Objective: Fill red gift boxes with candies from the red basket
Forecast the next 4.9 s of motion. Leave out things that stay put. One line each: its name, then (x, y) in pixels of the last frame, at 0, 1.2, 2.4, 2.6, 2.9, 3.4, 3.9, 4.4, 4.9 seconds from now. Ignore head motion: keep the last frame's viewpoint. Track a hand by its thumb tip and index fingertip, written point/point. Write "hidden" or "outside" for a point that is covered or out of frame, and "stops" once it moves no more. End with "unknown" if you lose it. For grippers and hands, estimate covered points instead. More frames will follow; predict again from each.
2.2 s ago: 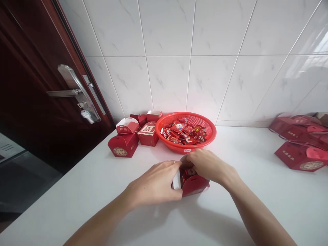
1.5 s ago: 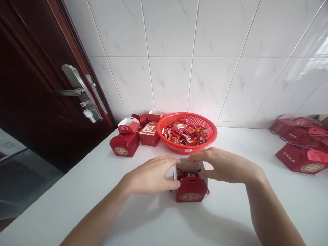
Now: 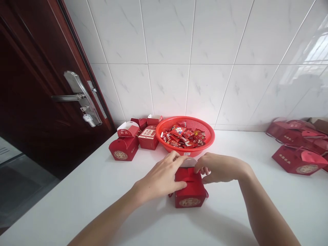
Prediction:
red gift box with gold emblem and cord handles: (189, 189) (190, 191) (179, 192) (169, 195) (163, 187) (184, 175) (184, 177) (186, 179) (191, 174)
left hand: (184, 183)/(190, 160) (189, 183)/(186, 174) (180, 149)/(187, 140) (172, 146)/(184, 134) (173, 147)/(181, 133) (188, 161)/(182, 149) (184, 168)/(187, 156) (184, 173)/(190, 162) (189, 162)/(188, 145)
right hand: (206, 180)/(200, 184) (203, 179)/(203, 178) (186, 153)/(191, 154) (175, 153)/(181, 153) (173, 149)/(179, 153) (179, 138)/(186, 143) (176, 153)/(186, 153) (178, 157)/(191, 157) (195, 147)/(203, 148)

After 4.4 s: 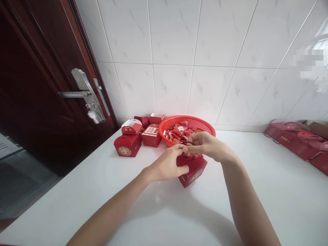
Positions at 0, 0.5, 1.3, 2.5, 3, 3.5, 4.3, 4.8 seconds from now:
red gift box with gold emblem and cord handles: (192, 169) (196, 165) (224, 156) hidden (282, 153) stops
red gift box with gold emblem and white interior: (127, 145) (127, 145) (127, 145) (127, 145) (127, 145) (127, 145) (178, 167) (187, 174)
left hand: (187, 167)/(193, 157) (193, 157)/(191, 141) (184, 171)/(177, 172) (184, 170)/(178, 172) (185, 168)/(177, 171) (122, 129)/(124, 133) (168, 170)/(172, 171) (177, 178)/(184, 180)
right hand: (183, 151)/(195, 151) (198, 143)/(206, 143) (232, 132)/(236, 137) unknown

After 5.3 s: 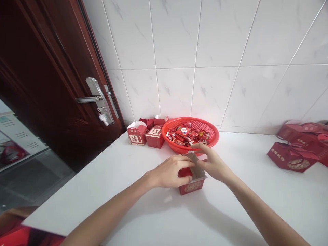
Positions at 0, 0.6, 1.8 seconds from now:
red gift box with gold emblem and white interior: (191, 178) (181, 176) (179, 174)
left hand: (191, 177)/(199, 172) (183, 171)/(179, 156) (175, 183)/(169, 152)
right hand: (200, 161)/(190, 149) (203, 166)/(188, 157) (185, 173)/(185, 157)

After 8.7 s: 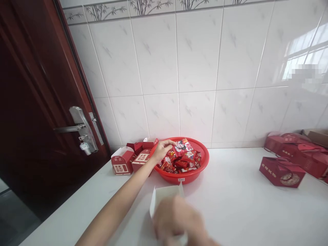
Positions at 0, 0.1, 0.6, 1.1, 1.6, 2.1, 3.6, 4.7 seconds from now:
bunch of red and white candy packets: (183, 146) (184, 145) (189, 150) (186, 149) (184, 149) (196, 147) (192, 148) (192, 147)
left hand: (174, 145)/(175, 146) (174, 145)/(176, 146) (180, 154)/(181, 152) (180, 156)/(180, 150) (183, 159)/(183, 154) (181, 160)/(182, 158) (178, 170)/(183, 164) (185, 149)/(186, 145)

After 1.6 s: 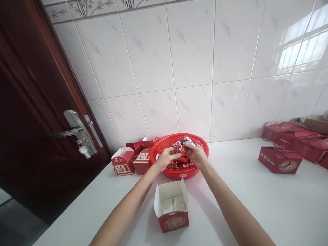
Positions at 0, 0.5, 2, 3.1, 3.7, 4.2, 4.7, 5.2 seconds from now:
bunch of red and white candy packets: (184, 145) (196, 142) (192, 143) stops
left hand: (184, 155)/(183, 150) (181, 157)/(182, 154) (179, 166)/(183, 160) (184, 145)/(185, 141) (180, 166)/(186, 161) (181, 169)/(182, 168) (179, 168)/(180, 167) (181, 169)/(178, 168)
right hand: (184, 143)/(186, 144) (195, 139)/(196, 140) (194, 142)/(195, 142) (186, 142)/(190, 141) (189, 140)/(193, 141) stops

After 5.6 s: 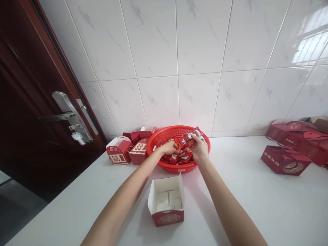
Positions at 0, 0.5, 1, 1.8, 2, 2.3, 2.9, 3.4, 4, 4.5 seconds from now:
bunch of red and white candy packets: (193, 137) (192, 138) (192, 137) (193, 138) (193, 138) (193, 137) (192, 137) (184, 139) (181, 141) (180, 140)
red candy packet with white lettering: hidden hidden hidden hidden hidden (182, 154) (174, 136) (169, 143) stops
left hand: (180, 155)/(174, 152) (177, 142)/(175, 144) (176, 161)/(178, 159) (177, 140)/(178, 141) (174, 149)/(178, 148) (179, 158)/(185, 159) (178, 140)/(177, 134) (167, 144)/(169, 138) (169, 147)/(168, 138) (171, 148)/(167, 142)
right hand: (191, 133)/(194, 134) (190, 133)/(193, 134) (191, 133)/(193, 135) (190, 134)/(193, 134) (190, 134)/(194, 135) (190, 134)/(194, 135) (187, 134)/(190, 134) (178, 138)/(179, 137) (174, 140)/(175, 138) (175, 140)/(175, 139)

